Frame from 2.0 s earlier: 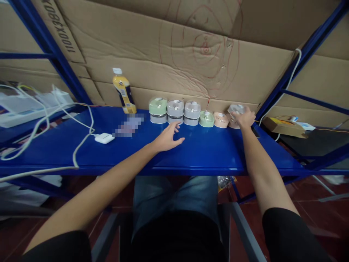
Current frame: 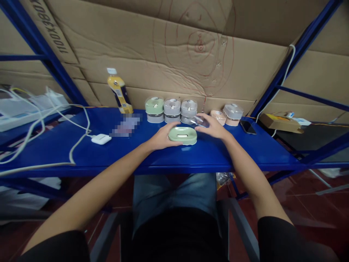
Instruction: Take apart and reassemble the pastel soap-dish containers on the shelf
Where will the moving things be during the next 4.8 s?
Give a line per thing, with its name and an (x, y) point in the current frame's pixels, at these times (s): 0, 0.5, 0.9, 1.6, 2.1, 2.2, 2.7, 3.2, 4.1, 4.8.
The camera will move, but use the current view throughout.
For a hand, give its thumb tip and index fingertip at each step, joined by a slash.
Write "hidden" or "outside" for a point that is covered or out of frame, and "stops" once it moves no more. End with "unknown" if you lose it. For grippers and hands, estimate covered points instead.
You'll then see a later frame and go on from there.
green soap dish with clear lid: (183, 135) (178, 128) (173, 126) (183, 135) (185, 137) (185, 137) (203, 130) (202, 118) stops
gray soap dish with clear lid: (189, 108) (189, 108) (189, 108) (189, 108) (189, 108) (189, 108) (189, 108) (189, 108) (190, 106) (183, 136)
left hand: (183, 145)/(182, 127) (177, 132)/(175, 129) (171, 130)/(169, 129) (182, 143)/(180, 126) (185, 150)/(181, 121) (185, 149)/(181, 122) (179, 139)/(179, 125) (180, 139)/(179, 126) (180, 139)/(180, 127) (182, 145)/(179, 122)
right hand: (193, 130)/(193, 117) (200, 123)/(201, 117) (201, 135)/(201, 124) (197, 133)/(196, 117) (187, 146)/(182, 127) (186, 146)/(182, 127) (203, 143)/(209, 127) (207, 122)/(211, 118) (184, 111)/(196, 102) (190, 148)/(180, 126)

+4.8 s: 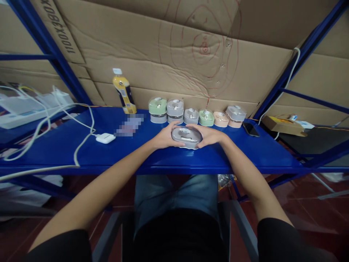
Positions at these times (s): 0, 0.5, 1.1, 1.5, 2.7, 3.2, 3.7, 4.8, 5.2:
gray soap dish with clear lid: (187, 137) (187, 136) (178, 124) (187, 133) (190, 130) (222, 110) stops
gray soap dish with clear lid: (191, 116) (191, 116) (191, 116) (191, 116) (191, 116) (191, 116) (191, 116) (189, 123) (187, 133)
left hand: (185, 146)/(182, 123) (186, 144)/(187, 131) (176, 128)/(176, 126) (185, 138)/(182, 123) (185, 139)/(179, 119) (182, 134)/(178, 121) (182, 135)/(179, 123) (181, 134)/(179, 126) (184, 143)/(178, 120)
right hand: (193, 149)/(184, 127) (194, 126)/(195, 113) (197, 119)/(204, 110) (194, 130)/(193, 115) (193, 139)/(189, 120) (216, 112)/(227, 105) (211, 109)/(220, 104) (181, 132)/(187, 121) (181, 135)/(186, 121)

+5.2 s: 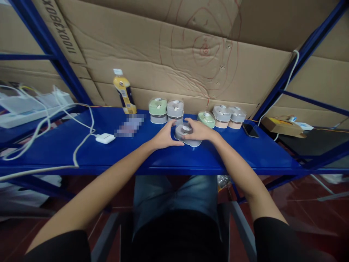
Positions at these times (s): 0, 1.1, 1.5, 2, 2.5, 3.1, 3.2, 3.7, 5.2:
gray soap dish with clear lid: (187, 134) (178, 120) (187, 133) (184, 133) (186, 133) (194, 129) (191, 124) (191, 117) (191, 117)
left hand: (184, 144)/(178, 121) (176, 127)/(174, 124) (184, 144)/(180, 122) (184, 144)/(180, 123) (183, 145)/(181, 123) (179, 135)/(178, 125) (179, 136)/(178, 127) (179, 136)/(178, 129) (179, 136)/(179, 133)
right hand: (181, 136)/(185, 122) (197, 124)/(200, 113) (186, 143)/(184, 123) (182, 145)/(179, 124) (184, 141)/(181, 124) (191, 138)/(197, 123) (189, 132)/(196, 121) (194, 129)/(197, 126) (170, 110)/(180, 103)

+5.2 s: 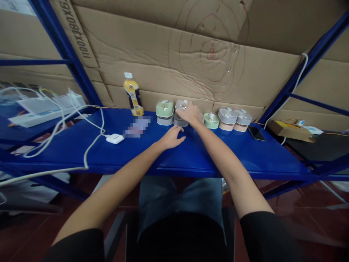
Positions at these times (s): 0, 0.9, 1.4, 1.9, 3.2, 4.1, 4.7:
gray soap dish with clear lid: (182, 108) (190, 135) (191, 137) (183, 123) (192, 136) (211, 114) (213, 114)
left hand: (185, 138)/(184, 134) (191, 147)/(187, 125) (190, 143)/(190, 135) (182, 128)/(180, 128) (190, 147)/(186, 122) (178, 123)/(171, 111) (172, 110)/(159, 100)
right hand: (177, 112)/(187, 105) (190, 149)/(187, 127) (203, 122)/(206, 115) (205, 121)/(207, 116) (195, 148)/(188, 128) (206, 113)/(216, 110) (203, 115)/(205, 113)

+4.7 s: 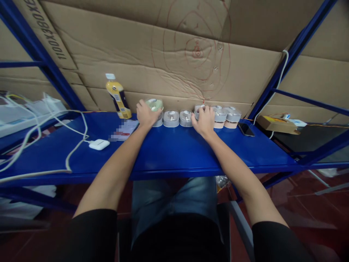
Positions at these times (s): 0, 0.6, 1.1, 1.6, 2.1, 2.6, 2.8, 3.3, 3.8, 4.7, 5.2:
green soap dish with clear lid: (154, 106) (179, 138) (181, 138) (171, 121) (178, 135) (181, 137) (182, 138) (180, 138) (180, 139) (177, 138) (187, 108)
left hand: (161, 111)/(146, 101) (178, 148)/(181, 125) (178, 146)/(181, 137) (168, 128)/(168, 120) (177, 142)/(174, 123) (180, 150)/(177, 124) (181, 151)/(179, 124) (180, 150)/(178, 124) (179, 151)/(180, 125) (173, 149)/(174, 126) (174, 128)/(175, 113)
right hand: (192, 114)/(194, 112) (177, 151)/(174, 130) (189, 125)/(192, 118) (196, 114)/(194, 112) (186, 136)/(184, 118) (179, 146)/(174, 128) (179, 148)/(173, 130) (177, 148)/(172, 130) (177, 149)/(172, 131) (182, 152)/(176, 128) (185, 115)/(192, 101)

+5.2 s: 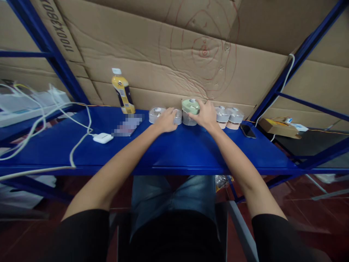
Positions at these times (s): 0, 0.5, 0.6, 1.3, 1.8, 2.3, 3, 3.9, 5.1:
gray soap dish with clear lid: (175, 116) (173, 123) (171, 126) (178, 137) (182, 136) (172, 122) (183, 135) (186, 141) (185, 140)
left hand: (177, 127)/(179, 111) (184, 134)/(181, 125) (184, 133)/(179, 124) (177, 148)/(178, 123) (179, 144)/(181, 136) (171, 127)/(169, 126) (181, 143)/(177, 127) (183, 152)/(184, 125) (183, 152)/(183, 125)
right hand: (188, 114)/(196, 101) (183, 114)/(191, 105) (183, 114)/(191, 106) (174, 149)/(175, 128) (197, 123)/(199, 117) (198, 121)/(198, 118) (190, 139)/(188, 123) (182, 149)/(178, 130) (181, 149)/(178, 130)

